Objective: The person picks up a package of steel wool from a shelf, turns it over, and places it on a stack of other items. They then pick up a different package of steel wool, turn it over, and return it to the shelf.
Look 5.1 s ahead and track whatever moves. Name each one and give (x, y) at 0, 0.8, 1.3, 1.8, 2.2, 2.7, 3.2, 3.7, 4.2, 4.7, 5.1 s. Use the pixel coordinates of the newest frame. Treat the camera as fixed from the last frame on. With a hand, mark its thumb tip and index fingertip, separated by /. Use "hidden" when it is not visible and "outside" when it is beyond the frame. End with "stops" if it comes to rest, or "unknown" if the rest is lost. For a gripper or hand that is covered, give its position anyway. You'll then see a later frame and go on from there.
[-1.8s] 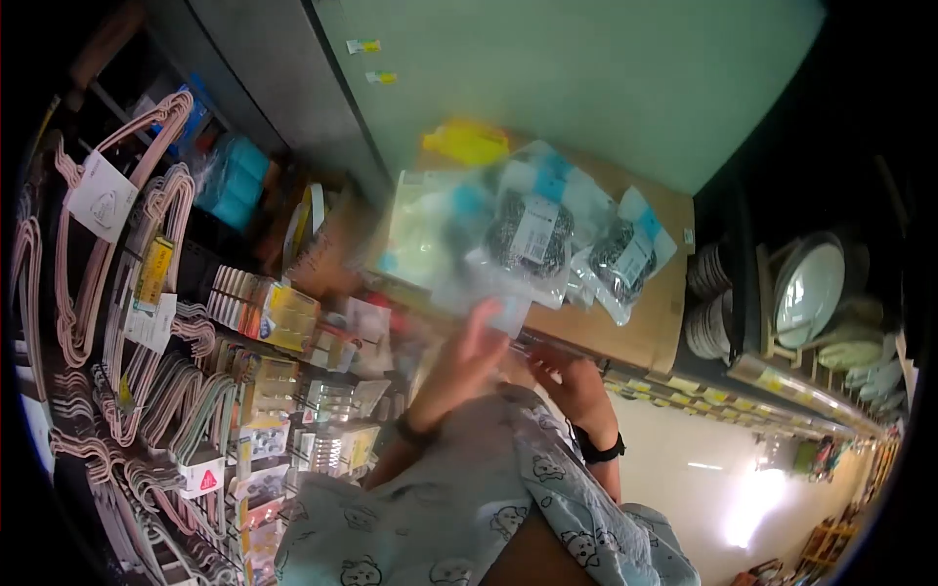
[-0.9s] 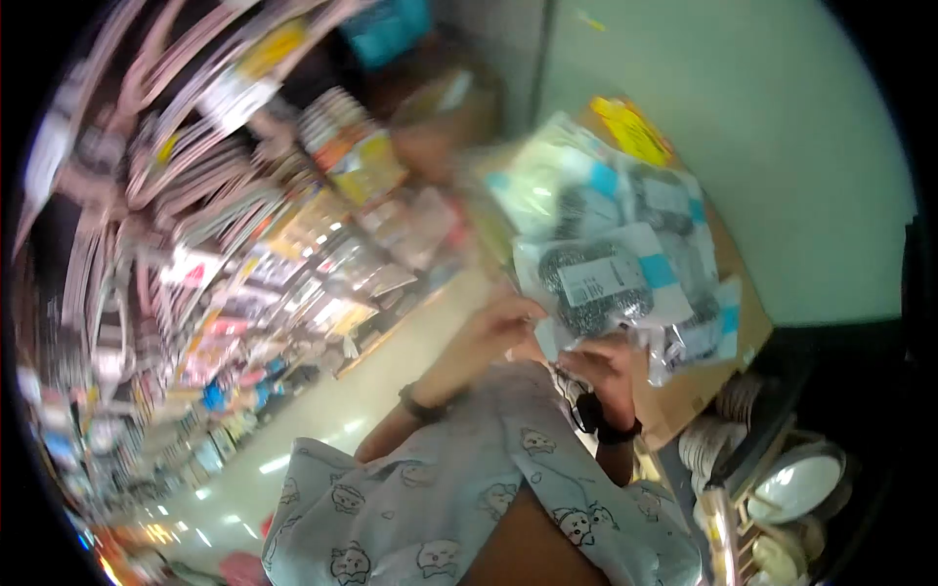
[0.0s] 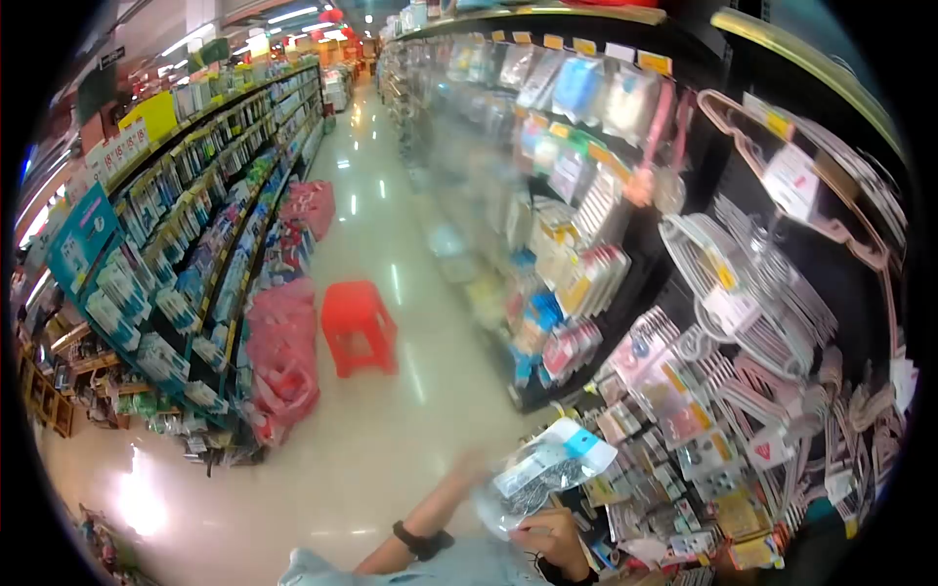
steel wool pack with blue and white wrapper: (542, 473) (422, 260) (444, 201) (423, 174) (447, 142) (477, 129) (474, 132) (481, 134) (483, 133) (479, 143) (477, 142)
left hand: (486, 472)/(490, 461) (395, 273)/(388, 269) (419, 206)/(417, 203) (409, 178)/(406, 176) (432, 149)/(431, 146) (455, 131)/(457, 126) (457, 132)/(458, 126) (457, 130)/(462, 124) (460, 123)/(468, 117) (474, 99)/(479, 92) (477, 106)/(482, 103)
right hand: (514, 536)/(518, 530) (439, 283)/(444, 291) (452, 213)/(458, 221) (439, 177)/(443, 183) (454, 145)/(459, 149) (468, 132)/(472, 134) (466, 131)/(470, 132) stops

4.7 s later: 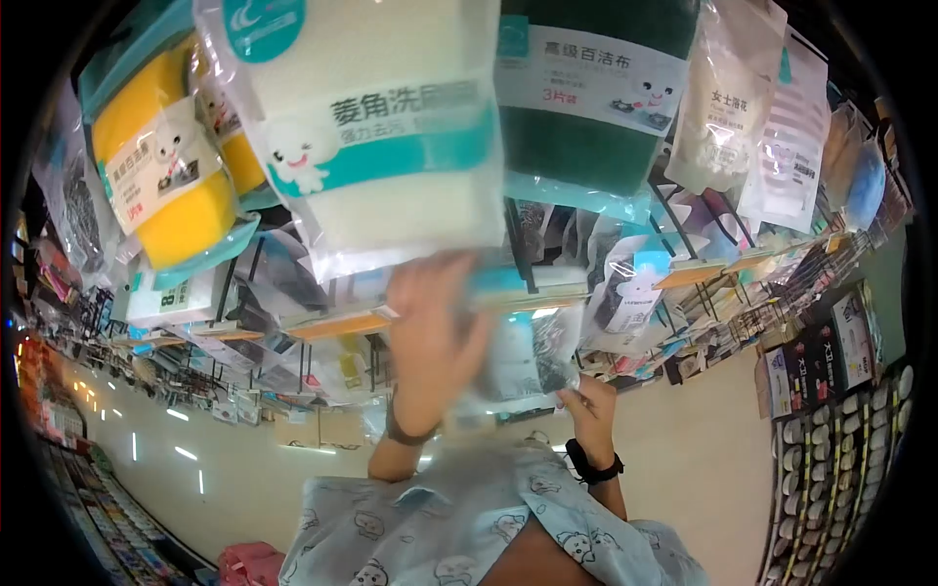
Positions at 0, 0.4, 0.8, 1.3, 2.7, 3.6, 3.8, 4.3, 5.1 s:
steel wool pack with blue and white wrapper: (516, 349) (529, 355) (538, 350) (529, 324) (519, 271) hidden hidden hidden hidden
left hand: (477, 308)/(470, 262) (507, 313)/(503, 286) (508, 321)/(496, 298) (487, 288)/(476, 272) (509, 288)/(499, 243) (632, 386)/(635, 390) (743, 387)/(743, 391) (824, 388)/(823, 392) (865, 368)/(864, 371)
right hand: (559, 391)/(560, 392) (578, 390)/(581, 396) (598, 371)/(597, 370) (595, 356)/(592, 350) (539, 315)/(540, 289) (726, 426)/(719, 419) (761, 435)/(754, 428) (813, 439)/(811, 435) (861, 406)/(860, 403)

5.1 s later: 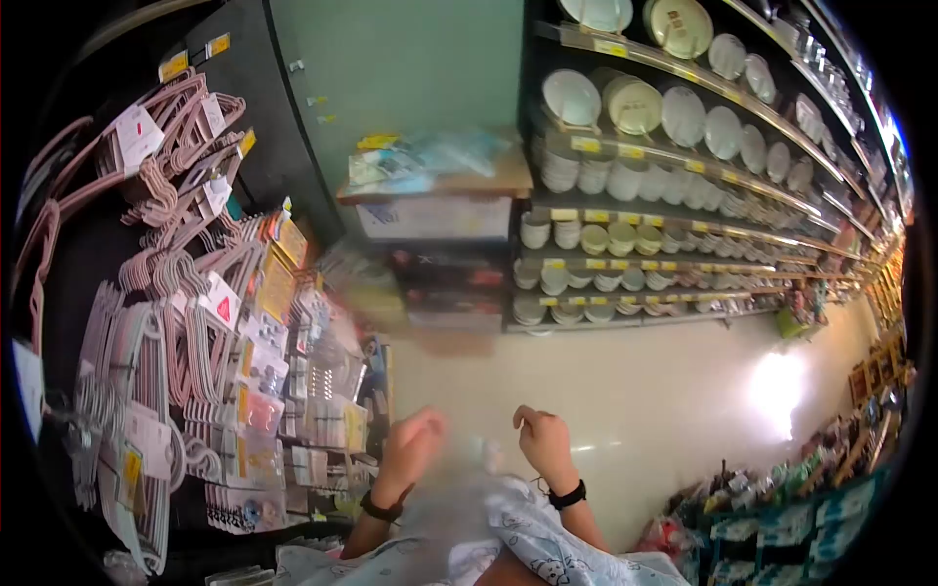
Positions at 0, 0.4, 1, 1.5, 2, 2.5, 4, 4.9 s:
steel wool pack with blue and white wrapper: (476, 155) (476, 155) (476, 155) (476, 155) (479, 160) (426, 228) outside hidden
left hand: (433, 428)/(440, 433) (421, 334)/(428, 331) (461, 188)/(465, 178) (451, 141)/(452, 134) (476, 142)/(468, 140) (429, 265)/(422, 260) outside unknown
right hand: (529, 426)/(519, 424) (533, 295)/(528, 277) (507, 223)/(507, 215) (499, 172)/(493, 166) (498, 167)/(496, 158) (453, 220)/(429, 199) outside unknown

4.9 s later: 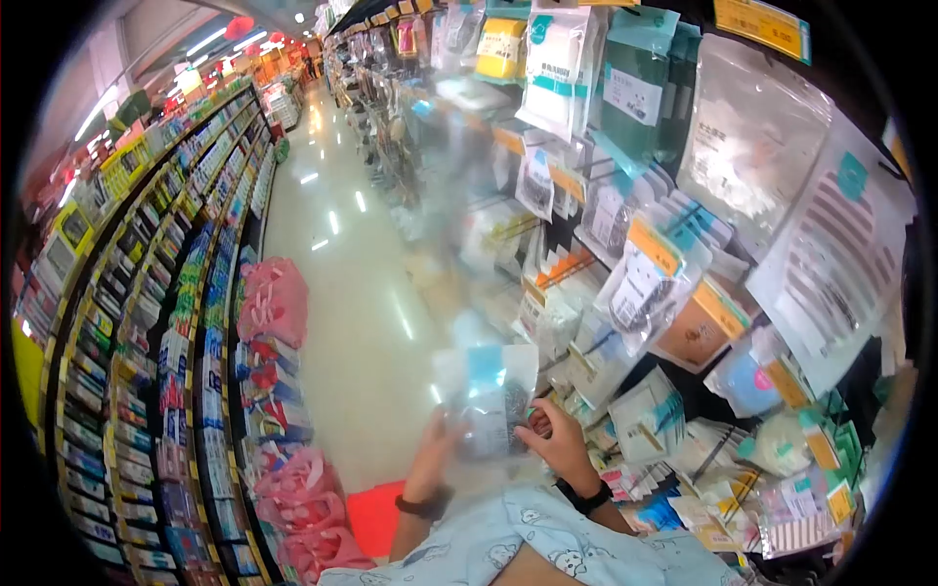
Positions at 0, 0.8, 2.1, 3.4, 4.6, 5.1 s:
steel wool pack with blue and white wrapper: (490, 403) (562, 253) (566, 246) (599, 237) hidden hidden
left hand: (467, 424)/(465, 404) (536, 249)/(546, 238) (542, 225)/(557, 218) (576, 244)/(582, 207) (556, 452)/(555, 466) (533, 576)/(521, 579)
right hand: (518, 432)/(530, 409) (566, 288)/(590, 280) (570, 266)/(592, 262) (611, 234)/(627, 237) (559, 458)/(561, 451) outside

